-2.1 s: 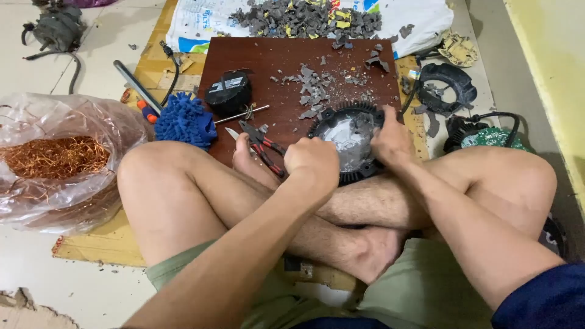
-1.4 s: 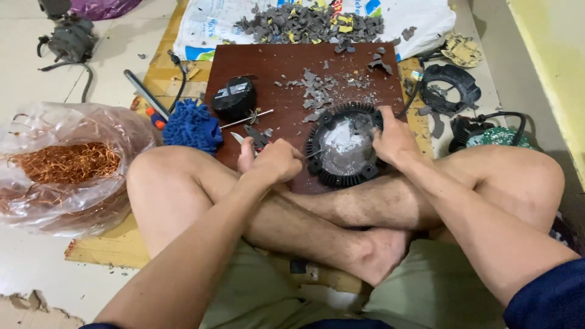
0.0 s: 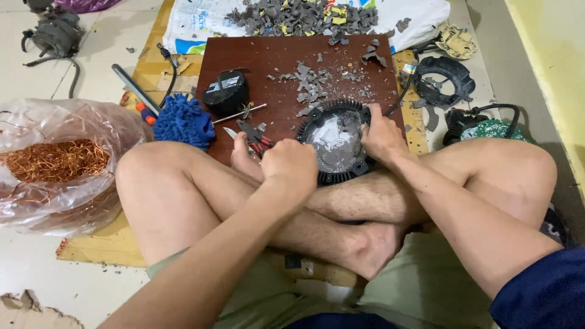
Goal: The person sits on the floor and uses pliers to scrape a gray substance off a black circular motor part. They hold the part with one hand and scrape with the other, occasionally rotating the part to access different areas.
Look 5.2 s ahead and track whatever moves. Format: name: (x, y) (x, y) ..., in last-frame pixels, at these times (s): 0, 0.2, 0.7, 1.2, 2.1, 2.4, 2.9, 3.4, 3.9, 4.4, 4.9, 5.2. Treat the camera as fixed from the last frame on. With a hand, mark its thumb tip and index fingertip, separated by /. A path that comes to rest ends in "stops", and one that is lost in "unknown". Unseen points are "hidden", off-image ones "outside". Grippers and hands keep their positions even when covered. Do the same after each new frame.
screwdriver with dark blue handle: hidden hidden (298, 154) (301, 157) (302, 165) (303, 163) (304, 161) (305, 159) (305, 160) (305, 161) (306, 162) (303, 169)
left hand: (301, 163)/(302, 163) (306, 164)/(308, 167) (291, 161)/(296, 161) (290, 163)/(298, 163) (292, 168)/(301, 166) (303, 177)/(305, 176) (307, 177)/(310, 173) (302, 161)/(302, 156) (298, 167)/(297, 164) (307, 174)/(306, 172) (295, 169)/(305, 167) (294, 172)/(304, 170)
right hand: (358, 130)/(362, 114) (358, 134)/(360, 116) (364, 136)/(365, 113) (362, 141)/(364, 113) (363, 138)/(362, 115) (361, 138)/(361, 116) (366, 136)/(367, 113) stops

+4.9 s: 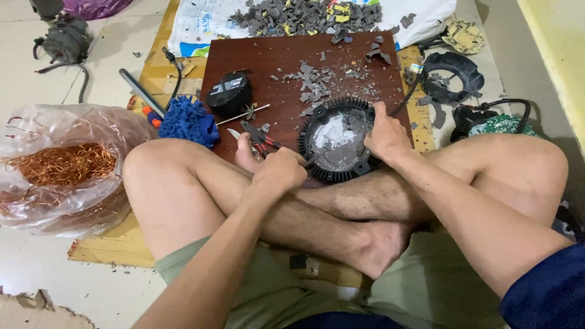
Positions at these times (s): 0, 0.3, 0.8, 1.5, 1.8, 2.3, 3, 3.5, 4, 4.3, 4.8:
screwdriver with dark blue handle: (308, 162) (306, 168) (306, 164) (307, 159) (307, 156) hidden hidden hidden hidden (318, 160) (324, 156)
left hand: (297, 169)/(307, 166) (296, 172)/(307, 169) (307, 168)/(306, 165) (318, 165)/(318, 165) (297, 166)/(301, 165) (307, 169)/(301, 166) (308, 169)/(313, 167) (312, 166)/(312, 167) (324, 188)/(326, 188) (339, 186)/(343, 179) (318, 167)/(327, 162)

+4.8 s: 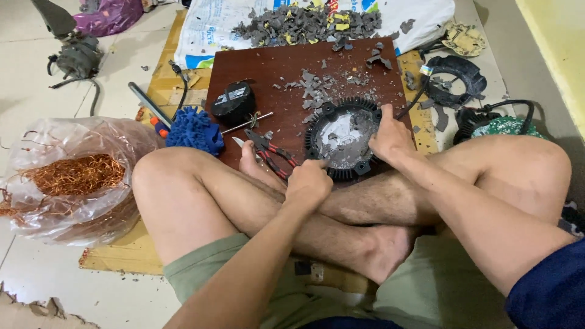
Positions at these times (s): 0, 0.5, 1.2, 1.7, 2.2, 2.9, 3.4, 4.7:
left hand: (320, 172)/(328, 167) (330, 176)/(329, 173) (344, 175)/(343, 178) (342, 170)/(338, 182) (336, 153)/(344, 161) (320, 177)/(327, 173) (319, 183)/(329, 181) (332, 178)/(330, 178)
right hand: (373, 140)/(380, 117) (371, 138)/(377, 114) (373, 138)/(382, 115) (375, 137)/(384, 112) (374, 135)/(385, 112) (366, 141)/(372, 117) (367, 139)/(369, 116) (374, 138)/(374, 101)

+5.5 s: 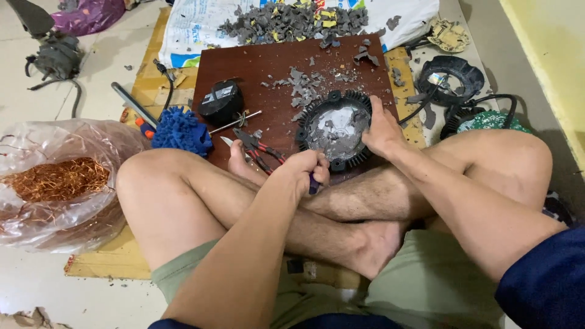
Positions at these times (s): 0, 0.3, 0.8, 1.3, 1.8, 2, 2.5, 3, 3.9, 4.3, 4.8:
black round finned motor housing: (337, 131) (337, 132) (335, 143) (332, 144) (330, 142) (333, 141) stops
screwdriver with dark blue handle: (314, 178) (307, 179) (293, 181) (317, 168) hidden hidden hidden hidden (323, 165) stops
left hand: (322, 156)/(325, 160) (318, 156)/(311, 156) (311, 169)/(310, 155) (310, 179)/(318, 173) (317, 193)/(320, 190) (322, 176)/(330, 176) (322, 181)/(322, 181) (324, 182)/(325, 180) (319, 182)/(326, 171) (319, 176)/(325, 165) (314, 174)/(318, 172)
right hand: (365, 133)/(371, 98) (362, 134)/(368, 100) (358, 139)/(360, 106) (356, 144)/(357, 113) (358, 145)/(359, 110) (360, 144)/(362, 108) stops

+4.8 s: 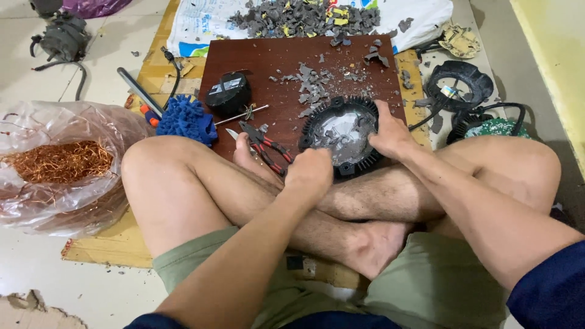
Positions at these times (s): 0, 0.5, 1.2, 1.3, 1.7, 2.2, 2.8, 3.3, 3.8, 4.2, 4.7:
screwdriver with dark blue handle: (327, 160) (324, 160) hidden hidden hidden hidden hidden hidden hidden hidden (311, 153)
left hand: (319, 171)/(323, 169) (318, 175)/(325, 169) (304, 165)/(297, 163) (304, 165)/(298, 164) (312, 162)/(310, 160) (307, 155)/(309, 159) (302, 155)/(304, 158) (319, 163)/(316, 157) (308, 153)/(297, 149) (310, 155)/(301, 156) (307, 160)/(313, 157)
right hand: (367, 139)/(372, 107) (364, 139)/(366, 106) (361, 140)/(366, 105) (362, 140)/(365, 106) (363, 143)/(368, 110) (363, 140)/(366, 109) (365, 131)/(371, 105) (363, 139)/(369, 114) (370, 135)/(373, 108) (368, 137)/(380, 114) (373, 133)/(385, 103)

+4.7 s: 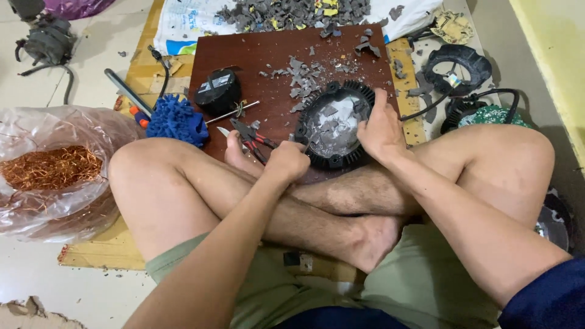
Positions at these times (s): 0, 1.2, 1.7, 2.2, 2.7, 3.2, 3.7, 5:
black round finned motor housing: (336, 125) (334, 126) (330, 135) (329, 135) (328, 135) (331, 128) (332, 128) (333, 117)
left hand: (300, 156)/(306, 152) (295, 158)/(302, 154) (294, 165)/(290, 164) (300, 166)/(299, 165) (292, 164)/(293, 168) (297, 157)/(298, 161) (286, 151)/(283, 146) (298, 163)/(301, 159)
right hand: (365, 125)/(376, 94) (360, 127)/(364, 83) (352, 136)/(358, 100) (351, 135)/(354, 99) (353, 135)/(359, 100) (351, 132)/(363, 97) (353, 116)/(371, 79) (356, 116)/(372, 92)

